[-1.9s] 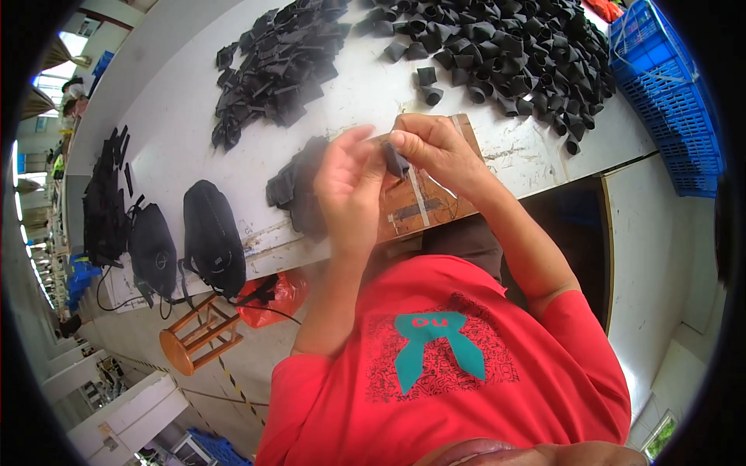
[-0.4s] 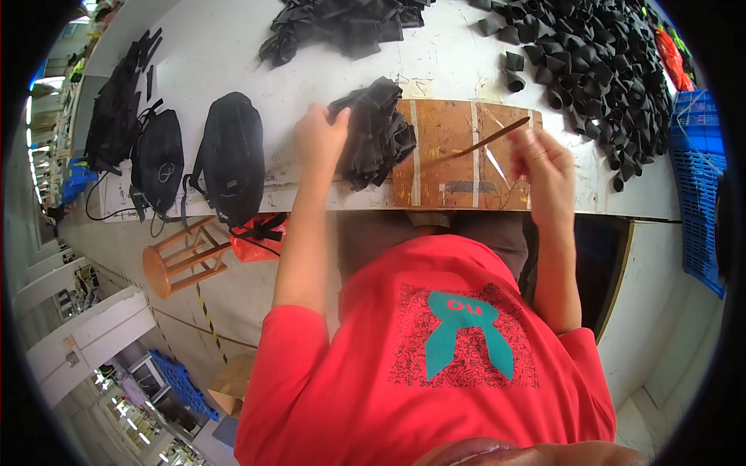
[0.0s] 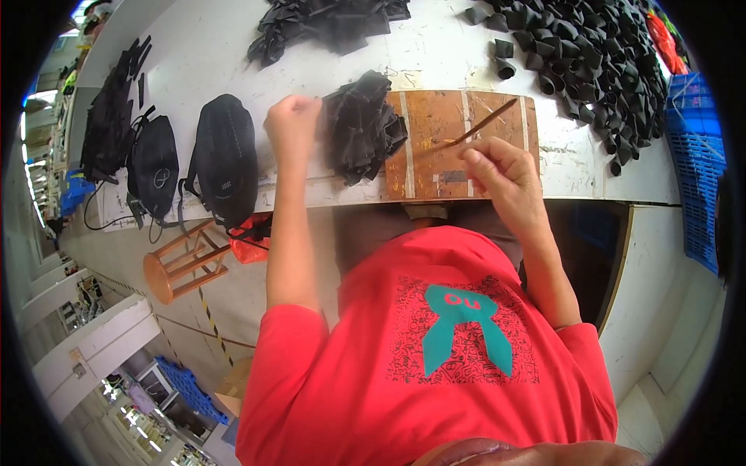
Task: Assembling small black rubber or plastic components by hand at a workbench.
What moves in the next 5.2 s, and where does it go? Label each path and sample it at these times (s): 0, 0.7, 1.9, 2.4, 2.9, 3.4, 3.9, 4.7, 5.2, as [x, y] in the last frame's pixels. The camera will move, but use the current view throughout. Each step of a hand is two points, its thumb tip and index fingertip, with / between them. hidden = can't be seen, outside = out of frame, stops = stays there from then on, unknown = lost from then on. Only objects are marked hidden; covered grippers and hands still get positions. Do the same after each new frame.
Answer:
small black fabric sleeve: hidden [479, 126] [494, 116] [471, 104] [471, 107] hidden hidden hidden hidden
small black fabric sleeve: hidden hidden hidden hidden hidden hidden [384, 117] [465, 183] [469, 136]
left hand: [320, 103]/[313, 108] [461, 135]/[454, 119] [495, 109]/[494, 85] [439, 90]/[437, 84] [469, 106]/[465, 99] [311, 114]/[293, 111] [383, 129]/[375, 114] [456, 177]/[454, 177] [450, 140]/[445, 131]
right hand: [470, 152]/[462, 159] [493, 136]/[493, 128] [485, 138]/[513, 93] [496, 117]/[504, 103] [491, 117]/[500, 108] [578, 83]/[547, 75] [431, 155]/[431, 136] [481, 167]/[483, 151] [477, 158]/[488, 146]

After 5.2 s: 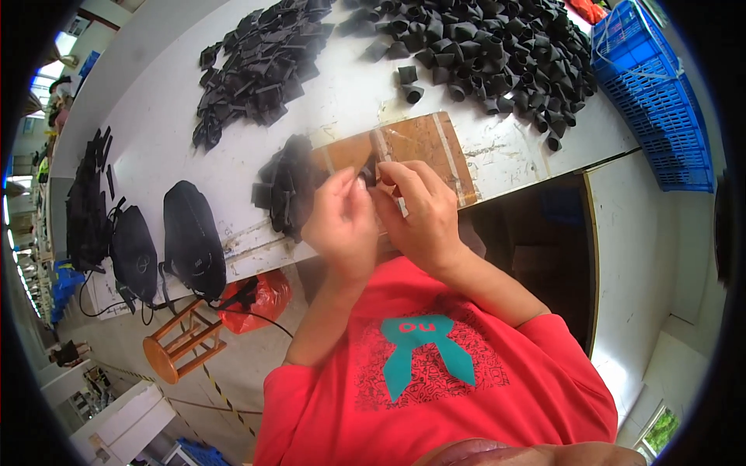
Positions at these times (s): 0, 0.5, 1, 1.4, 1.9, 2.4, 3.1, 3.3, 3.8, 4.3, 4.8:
small black fabric sleeve: [368, 174] [371, 170] [374, 173] [378, 188] [375, 152] [347, 139] hidden hidden hidden hidden hidden
small black fabric sleeve: hidden hidden hidden hidden hidden hidden hidden [254, 187] [356, 193] [396, 226] [388, 218]
left hand: [355, 183]/[348, 176] [362, 180]/[355, 171] [356, 178]/[346, 165] [359, 187]/[354, 166] [357, 150]/[348, 126] [308, 146]/[313, 135] [250, 192]/[238, 189] [246, 188]/[240, 189] [337, 198]/[336, 191] [378, 207]/[379, 201] [364, 200]/[367, 202]
right hand: [381, 190]/[386, 177] [381, 183]/[385, 172] [390, 175]/[389, 170] [393, 171]/[388, 192] [379, 128]/[379, 146] [376, 148]/[378, 130] [425, 133]/[410, 142] [377, 201]/[375, 207] [378, 188]/[371, 179] [395, 194]/[411, 206] [384, 201]/[391, 191]

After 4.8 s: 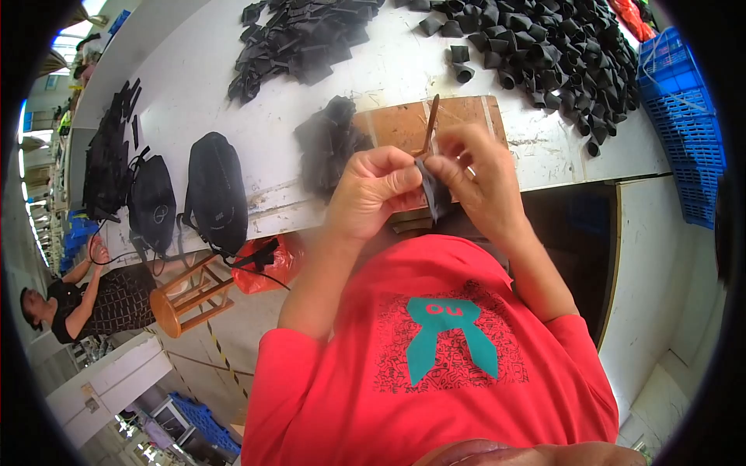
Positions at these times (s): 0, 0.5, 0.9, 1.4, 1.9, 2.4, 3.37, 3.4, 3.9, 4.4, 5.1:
small black fabric sleeve: [432, 189] [424, 153] [421, 149] [424, 152] [425, 106] [429, 122] [432, 109] [435, 104] hidden hidden hidden
small black fabric sleeve: hidden hidden hidden hidden hidden hidden hidden hidden [288, 117] [386, 147] [413, 135]
left hand: [410, 166]/[413, 169] [416, 158]/[421, 159] [433, 167]/[429, 163] [420, 161]/[414, 145] [392, 103]/[413, 91] [416, 104]/[415, 82] [415, 121]/[416, 120] [407, 119]/[407, 118] [279, 126]/[276, 127] [358, 145]/[362, 145] [410, 153]/[408, 149]
right hand: [431, 170]/[439, 162] [436, 158]/[438, 152] [439, 166]/[439, 157] [444, 151]/[441, 156] [437, 87]/[432, 114] [431, 131]/[445, 98] [447, 114]/[447, 107] [449, 111]/[451, 104] [417, 175]/[417, 171] [403, 164]/[412, 159] [428, 158]/[431, 147]

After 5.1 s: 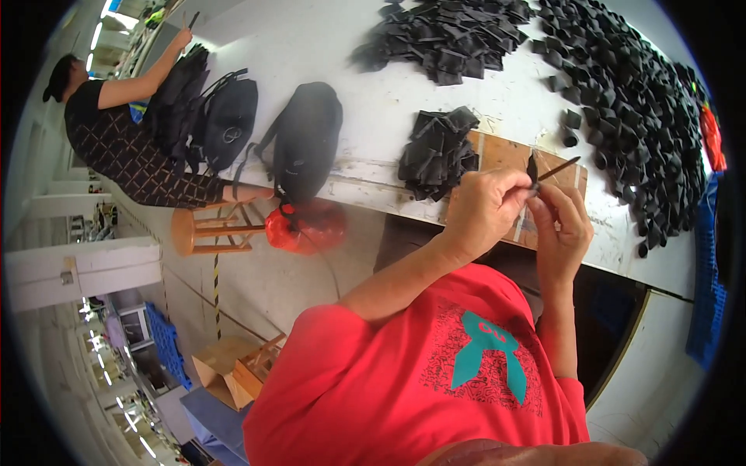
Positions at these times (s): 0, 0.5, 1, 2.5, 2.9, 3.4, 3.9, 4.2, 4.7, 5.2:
small black fabric sleeve: [533, 175] [534, 180] [534, 196] [557, 152] [548, 160] [554, 162] hidden hidden hidden hidden
small black fabric sleeve: hidden hidden hidden hidden hidden hidden hidden [473, 109] [540, 219] [536, 204]
left hand: [524, 188]/[524, 184] [531, 202]/[532, 194] [529, 196]/[532, 182] [538, 135]/[544, 128] [536, 156]/[539, 151] [555, 162]/[555, 159] [467, 106]/[457, 98] [462, 103]/[460, 100] [523, 198]/[528, 200] [530, 202]/[529, 199]
right hand: [536, 200]/[542, 192] [537, 199]/[542, 196] [546, 197]/[543, 194] [557, 166]/[569, 155] [557, 170]/[565, 166] [562, 172]/[566, 166] [638, 146]/[619, 140] [527, 213]/[524, 210] [550, 203]/[539, 204] [539, 212]/[545, 208]

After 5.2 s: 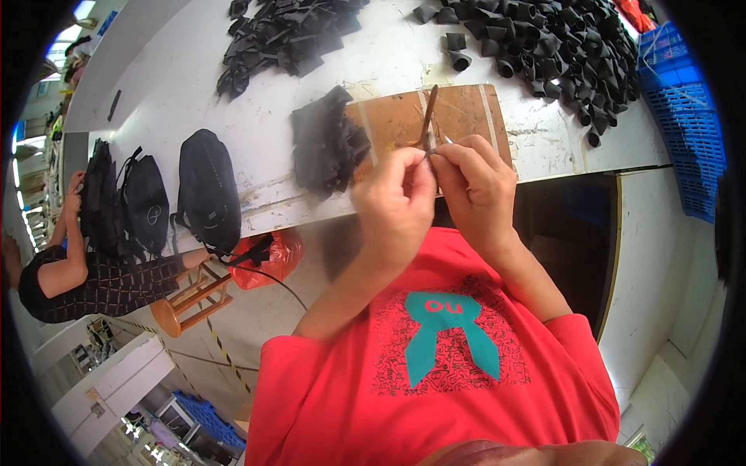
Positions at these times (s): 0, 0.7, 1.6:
small black fabric sleeve: [429, 156] [426, 139] [404, 89]
left hand: [421, 158]/[418, 156] [396, 138]/[400, 101] [360, 89]/[374, 80]
right hand: [438, 163]/[442, 155] [444, 99]/[436, 128] [437, 108]/[442, 89]

